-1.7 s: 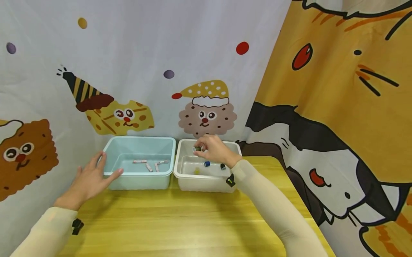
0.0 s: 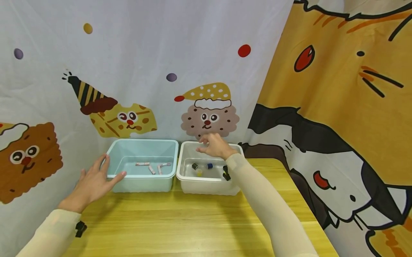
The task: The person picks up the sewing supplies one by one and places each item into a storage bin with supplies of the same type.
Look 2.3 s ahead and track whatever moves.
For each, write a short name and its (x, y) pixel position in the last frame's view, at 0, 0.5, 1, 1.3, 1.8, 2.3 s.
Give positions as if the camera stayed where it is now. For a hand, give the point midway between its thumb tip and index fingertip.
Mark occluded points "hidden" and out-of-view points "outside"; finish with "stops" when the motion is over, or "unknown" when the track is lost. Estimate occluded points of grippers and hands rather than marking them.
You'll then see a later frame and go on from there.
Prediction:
right hand: (198, 147) (199, 146) (200, 148) (201, 150) (203, 156) (205, 162)

